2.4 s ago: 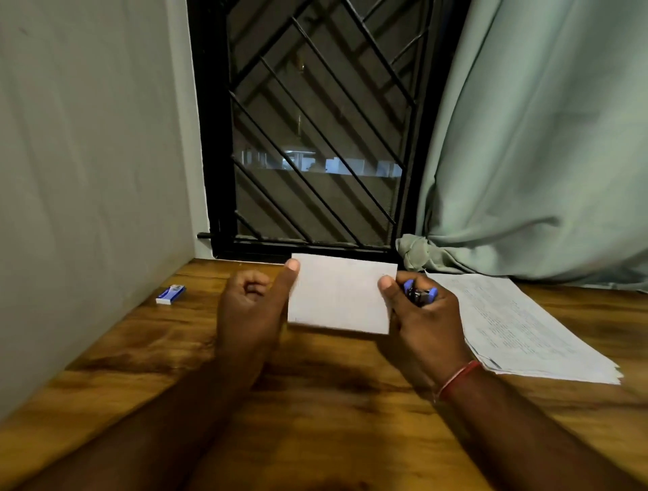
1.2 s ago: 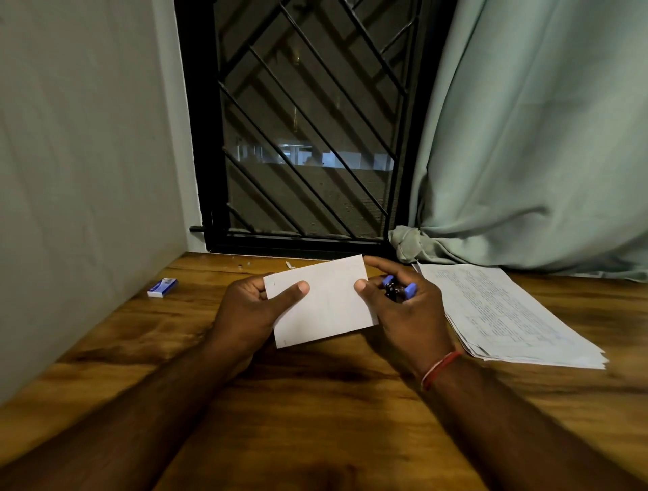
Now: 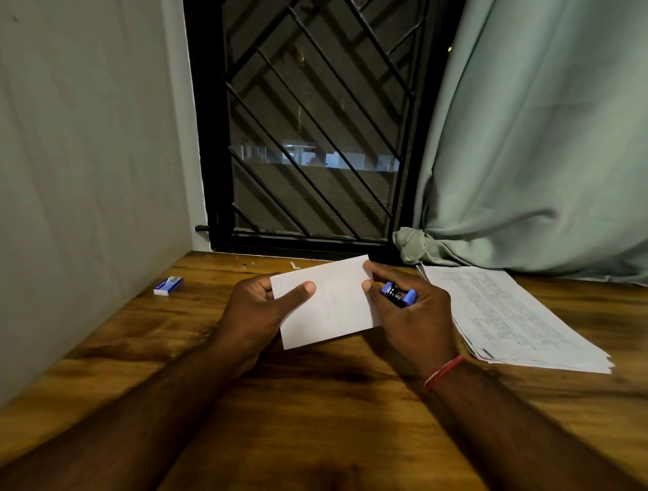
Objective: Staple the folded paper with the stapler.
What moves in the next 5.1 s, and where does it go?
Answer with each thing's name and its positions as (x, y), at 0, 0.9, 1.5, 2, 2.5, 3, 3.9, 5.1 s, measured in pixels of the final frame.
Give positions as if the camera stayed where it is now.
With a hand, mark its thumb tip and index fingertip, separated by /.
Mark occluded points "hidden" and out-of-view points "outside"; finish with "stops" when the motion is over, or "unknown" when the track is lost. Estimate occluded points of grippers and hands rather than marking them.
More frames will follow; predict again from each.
folded white paper: (326, 302) (317, 311) (319, 310) (318, 311) (319, 312) (322, 308) (321, 315) (329, 276)
small blue and black stapler: (398, 295) (381, 304) (382, 302) (382, 303) (382, 304) (386, 308) (384, 296) (402, 291)
left hand: (310, 283)/(304, 275) (322, 284)/(320, 262) (329, 288)/(323, 267) (322, 285)/(321, 263) (327, 285)/(326, 274) (315, 287)/(320, 279) (332, 299)/(332, 271) (311, 276)/(272, 245)
right hand: (369, 284)/(374, 262) (347, 290)/(354, 266) (344, 290)/(352, 266) (344, 291)/(351, 269) (346, 293)/(351, 272) (357, 290)/(352, 266) (350, 288)/(353, 271) (367, 285)/(369, 282)

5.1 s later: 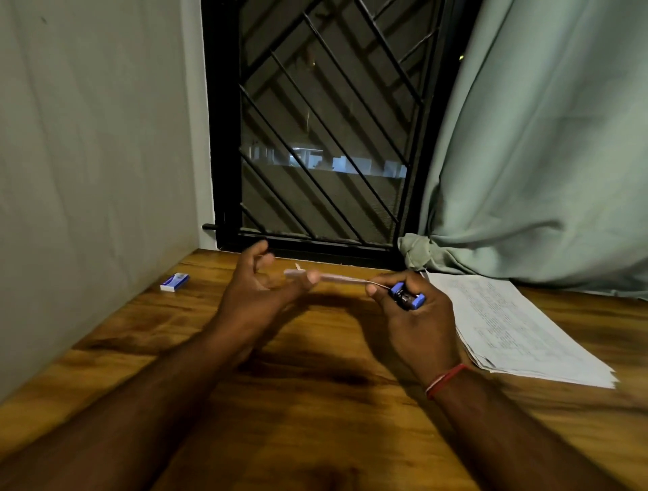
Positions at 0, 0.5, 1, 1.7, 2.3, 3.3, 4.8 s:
folded white paper: (334, 278) (302, 262) (319, 262) (310, 255) (322, 259) (326, 260) (320, 256)
small blue and black stapler: (406, 297) (407, 296) (393, 301) (352, 317) (347, 312) (349, 310) (384, 311)
left hand: (317, 277)/(279, 246) (327, 289)/(315, 276) (327, 288)/(319, 280) (322, 280)/(311, 271) (333, 287)/(317, 272) (338, 287)/(318, 275) (326, 283)/(324, 291)
right hand: (371, 289)/(374, 286) (371, 287)/(377, 262) (358, 284)/(360, 293) (340, 295)/(335, 293) (346, 300)/(338, 283) (347, 295)/(339, 284) (348, 287)/(347, 291)

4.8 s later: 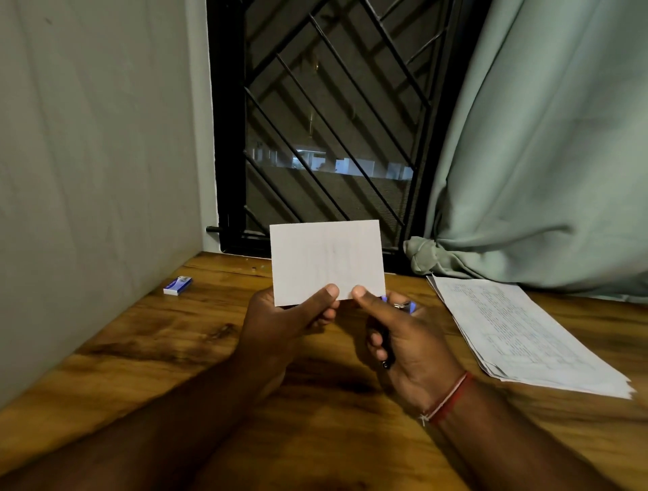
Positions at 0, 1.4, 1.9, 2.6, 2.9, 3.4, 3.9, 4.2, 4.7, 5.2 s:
folded white paper: (327, 261) (337, 311) (330, 335) (331, 341) (329, 340) (331, 298) (340, 290) (332, 307) (340, 296) (324, 268)
small blue and black stapler: (393, 319) (409, 304) (393, 314) (392, 314) (388, 317) (427, 301) (408, 311) (400, 312) (411, 307) (373, 323)
left hand: (333, 289)/(330, 297) (328, 282)/(301, 253) (338, 293)/(330, 295) (333, 297)/(332, 307) (339, 298)/(327, 305) (311, 283)/(308, 277) (325, 282)/(295, 269) (329, 298)/(313, 286) (334, 320)/(325, 304) (321, 293)/(310, 278)
right hand: (356, 294)/(354, 298) (374, 291)/(372, 295) (358, 309)/(355, 303) (358, 310)/(356, 310) (353, 313)/(352, 309) (391, 279)/(392, 293) (372, 301)/(380, 307) (366, 309)/(367, 308) (378, 295)/(375, 294) (356, 308)/(348, 306)

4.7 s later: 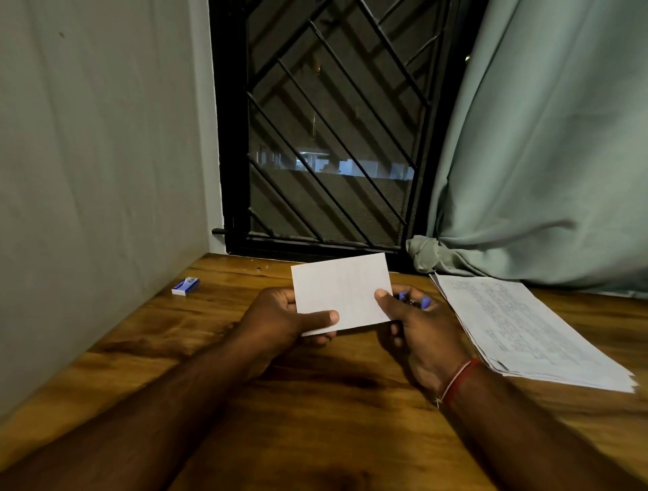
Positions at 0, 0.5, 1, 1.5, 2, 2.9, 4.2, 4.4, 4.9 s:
folded white paper: (342, 294) (326, 265) (331, 265) (342, 272) (344, 272) (349, 275) (350, 275) (356, 274) (355, 275)
small blue and black stapler: (412, 303) (375, 318) (360, 320) (356, 322) (357, 320) (355, 322) (354, 324) (359, 323) (360, 324)
left hand: (337, 316)/(328, 301) (324, 290)/(313, 275) (328, 292)/(317, 275) (337, 300)/(322, 279) (338, 299)/(324, 277) (341, 305)/(328, 283) (341, 304)/(330, 283) (335, 302)/(329, 277) (339, 307)/(329, 281)
right hand: (380, 292)/(377, 292) (358, 304)/(350, 303) (347, 305)/(345, 308) (345, 310)/(342, 299) (348, 313)/(345, 294) (348, 307)/(341, 296) (344, 311)/(341, 297) (350, 309)/(347, 298) (350, 310)/(345, 298)

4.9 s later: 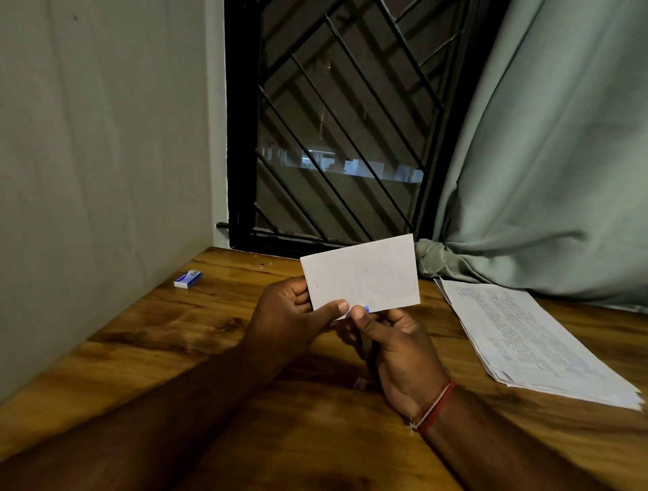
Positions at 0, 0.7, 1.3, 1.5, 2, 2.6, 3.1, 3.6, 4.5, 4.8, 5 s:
folded white paper: (361, 276) (361, 275) (356, 280) (355, 281) (337, 269) (346, 276) (344, 276) (345, 276) (346, 281) (339, 292) (328, 297)
small blue and black stapler: (364, 327) (368, 329) (364, 341) (364, 342) (395, 320) (412, 315) (411, 315) (412, 314) (413, 314) (412, 301) (379, 324)
left hand: (344, 308)/(335, 281) (363, 310)/(355, 294) (366, 314)/(352, 300) (363, 313)/(350, 300) (320, 279)/(326, 282) (335, 307)/(337, 294) (339, 307)/(338, 300) (343, 311)/(341, 302) (338, 300)/(336, 291) (332, 299)/(330, 295) (331, 303)/(329, 301)
right hand: (355, 312)/(350, 300) (359, 314)/(360, 294) (358, 324)/(353, 306) (356, 321)/(353, 304) (375, 286)/(369, 295) (373, 301)/(384, 286) (372, 302)/(382, 285) (373, 300)/(389, 283) (375, 305)/(387, 290) (380, 305)/(386, 289) (354, 323)/(349, 314)

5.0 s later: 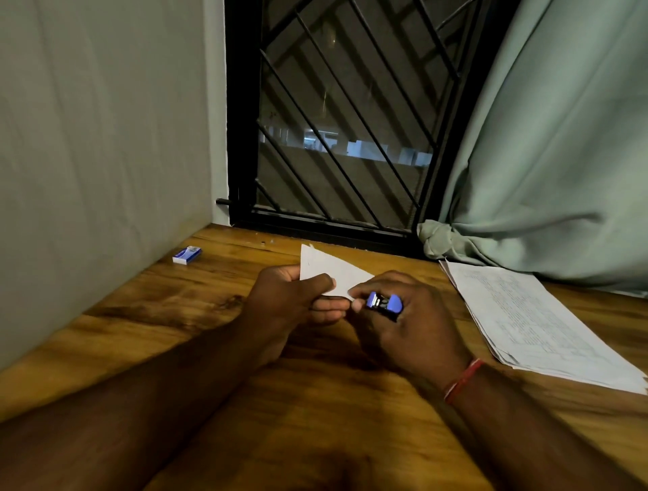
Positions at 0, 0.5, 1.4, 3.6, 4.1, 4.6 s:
folded white paper: (332, 275) (330, 279) (339, 268) (352, 289) (346, 279) (340, 270)
small blue and black stapler: (385, 304) (388, 300) (391, 295) (320, 196) (256, 226) (277, 159)
left hand: (335, 281)/(333, 279) (339, 288)/(337, 284) (349, 293)/(341, 278) (356, 301)/(349, 292) unknown
right hand: (359, 302)/(354, 293) (359, 301)/(356, 299) (365, 292)/(356, 298) (298, 200)/(296, 202) (252, 240)/(261, 238) (260, 165)/(273, 171)

